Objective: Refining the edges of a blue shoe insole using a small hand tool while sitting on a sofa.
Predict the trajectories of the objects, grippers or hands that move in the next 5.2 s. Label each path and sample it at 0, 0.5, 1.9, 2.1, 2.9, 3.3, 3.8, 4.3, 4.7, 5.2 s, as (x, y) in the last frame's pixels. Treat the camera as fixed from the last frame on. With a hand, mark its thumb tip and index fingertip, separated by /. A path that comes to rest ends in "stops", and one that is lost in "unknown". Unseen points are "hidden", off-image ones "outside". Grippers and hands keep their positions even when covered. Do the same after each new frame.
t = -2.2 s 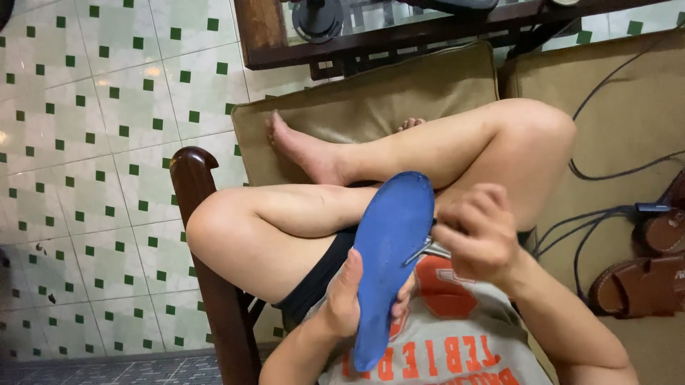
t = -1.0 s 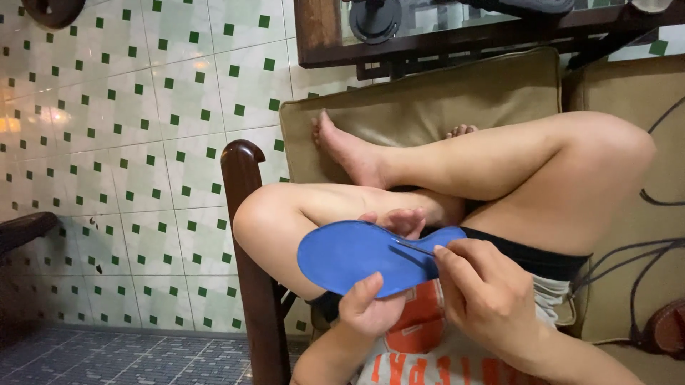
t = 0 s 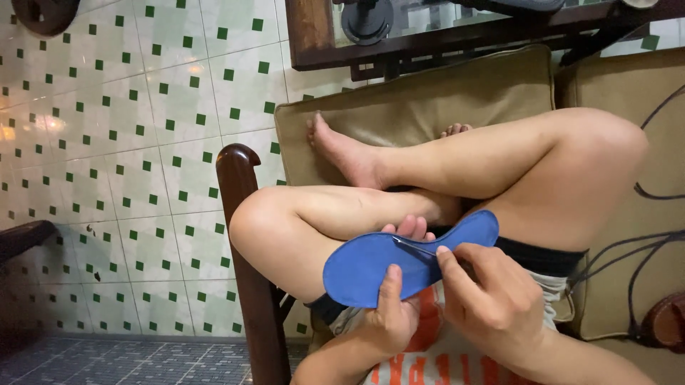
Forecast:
blue shoe insole: (407, 262) (415, 261) (423, 261) (429, 263) (411, 255) (415, 259) (416, 258) (402, 273) (383, 271) (391, 272)
wooden-handled metal hand tool: (435, 253) (441, 252) (448, 248) (443, 245) (441, 244) (430, 250) (434, 244) (455, 230) (472, 222) (492, 221)
left hand: (392, 269)/(392, 228) (407, 268)/(427, 233) (413, 262)/(438, 235) (423, 266)/(445, 238) (397, 258)/(400, 225) (400, 258)/(415, 225) (404, 259)/(418, 227) (380, 253)/(406, 237) (358, 244)/(416, 288) (355, 238)/(418, 286)
right hand: (452, 261)/(439, 250) (459, 261)/(446, 249) (472, 257)/(454, 245) (464, 251)/(447, 240) (451, 250)/(447, 246) (444, 257)/(435, 247) (445, 252)/(438, 242) (479, 242)/(455, 229) (466, 230)/(449, 232) (461, 235)/(456, 236)

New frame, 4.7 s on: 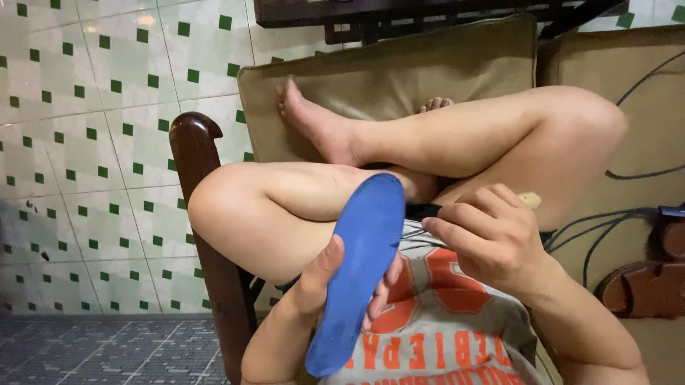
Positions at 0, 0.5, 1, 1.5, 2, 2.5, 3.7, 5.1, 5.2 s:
blue shoe insole: (359, 267) (366, 267) (369, 264) (372, 263) (377, 259) (377, 256) (321, 221) (314, 220) (314, 219)
wooden-handled metal hand tool: (455, 214) (476, 214) (466, 220) (473, 218) (475, 213) (479, 213) (466, 233) stops
left hand: (331, 241)/(393, 283) (327, 232)/(395, 279) (333, 232)/(396, 286) (336, 230)/(401, 280) (347, 212)/(399, 293) (339, 214)/(402, 286) (267, 215)/(356, 241) (260, 215)/(344, 242) (261, 214)/(345, 241)
right hand: (448, 224)/(430, 224) (444, 229)/(437, 228) (440, 226)/(434, 232) (441, 229)/(437, 231) (451, 240)/(441, 234) (458, 243)/(443, 232) (433, 226)/(421, 205) (430, 222)/(420, 204) (429, 221)/(420, 203)

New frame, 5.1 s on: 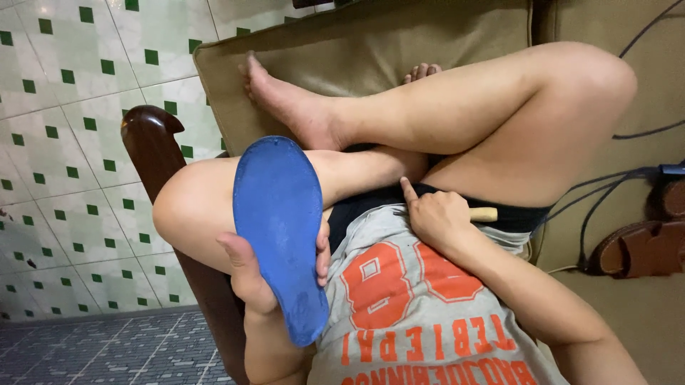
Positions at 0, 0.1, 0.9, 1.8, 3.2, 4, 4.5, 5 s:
blue shoe insole: (281, 231) (282, 231) (289, 233) (299, 237) (403, 90) (419, 11) (432, 6) (484, 25)
wooden-handled metal hand tool: (455, 214) (455, 212) (453, 209) (452, 209) (459, 45) (470, 11) (469, 41) (505, 46)
left hand: (214, 236)/(321, 251) (215, 234)/(321, 250) (223, 233)/(328, 251) (236, 233)/(340, 253) (369, 33)/(385, 64) outside (302, 0)/outside (398, 166)/(372, 127)
right hand: (420, 203)/(410, 184) (420, 202)/(409, 182) (417, 199)/(407, 180) (416, 201)/(406, 183) (429, 60)/(443, 71) outside/(440, 7) outside outside/(519, 5)

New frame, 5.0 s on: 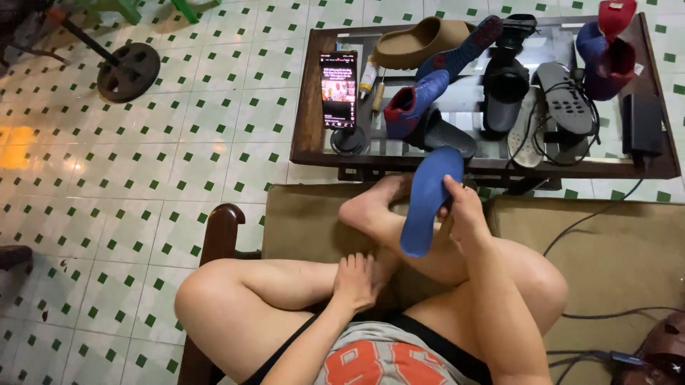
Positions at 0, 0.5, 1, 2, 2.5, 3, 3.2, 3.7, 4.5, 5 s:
blue shoe insole: (429, 199) (449, 209) (407, 227) (354, 223) (370, 190) (356, 189) (347, 188) (336, 190) (340, 203) (341, 198)
wooden-handled metal hand tool: (446, 214) (468, 221) (435, 233) (413, 208) (354, 248) (355, 254) (383, 221) (406, 194) (406, 173) (413, 171)
left hand: (380, 283)/(367, 250) (305, 237)/(283, 231) (336, 214)/(339, 205) (330, 176)/(323, 184) (358, 158)/(383, 197) (342, 160)/(371, 204) (331, 155)/(370, 196) (316, 155)/(364, 193) (324, 168)/(367, 211) (323, 163)/(367, 202)
right hand: (445, 177)/(447, 193) (459, 187)/(463, 198) (415, 211)/(423, 217) (413, 205)/(407, 203) (359, 238)/(372, 251) (377, 237)/(370, 256) (384, 221)/(378, 226) (411, 200)/(409, 178) (421, 166)/(402, 171) (426, 172)/(411, 152)

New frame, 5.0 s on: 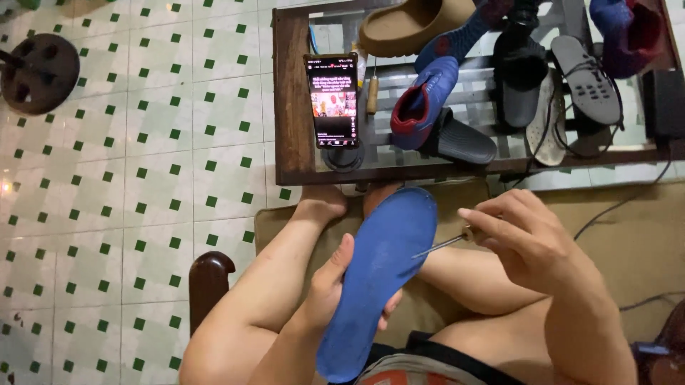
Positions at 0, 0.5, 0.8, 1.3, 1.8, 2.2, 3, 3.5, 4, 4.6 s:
blue shoe insole: (377, 278) (416, 262) (433, 260) (429, 255) (424, 245) stops
wooden-handled metal hand tool: (469, 234) (502, 204) (512, 206) (498, 208) (493, 198) (490, 208) (494, 207) (490, 208) (493, 192) (490, 195)
left hand: (345, 233)/(409, 275) (383, 233)/(441, 267) (401, 227)/(460, 256) (398, 224)/(454, 255) (394, 215)/(445, 250) (401, 214)/(448, 249) (407, 215)/(451, 248) (407, 214)/(450, 245) stops
right hand: (484, 232)/(465, 211) (510, 201)/(503, 192) (518, 199)/(514, 194) (513, 190)/(495, 197) (507, 192)/(501, 189) (502, 198)/(493, 199) (509, 199)/(497, 201) (503, 202)/(492, 202) (502, 192)/(496, 186) (500, 191)/(492, 191)

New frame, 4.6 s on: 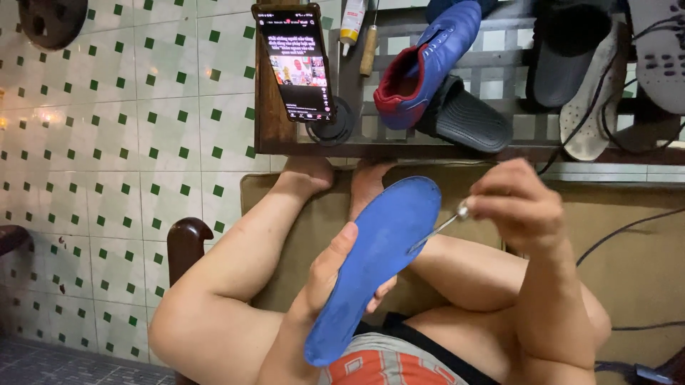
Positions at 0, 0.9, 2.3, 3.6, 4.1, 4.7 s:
wooden-handled metal hand tool: (463, 212) (464, 217) (465, 209) (447, 212) (459, 202) (454, 202)
left hand: (350, 224)/(406, 259) (356, 223)/(412, 263) (357, 230)/(408, 278) (350, 219)/(386, 272) (353, 217)/(394, 268) (351, 218)/(398, 249)
right hand: (476, 210)/(467, 207) (473, 219)/(468, 210) (476, 203)/(468, 202) (451, 204)/(452, 209) (463, 195)/(462, 199) (460, 195)/(458, 201)

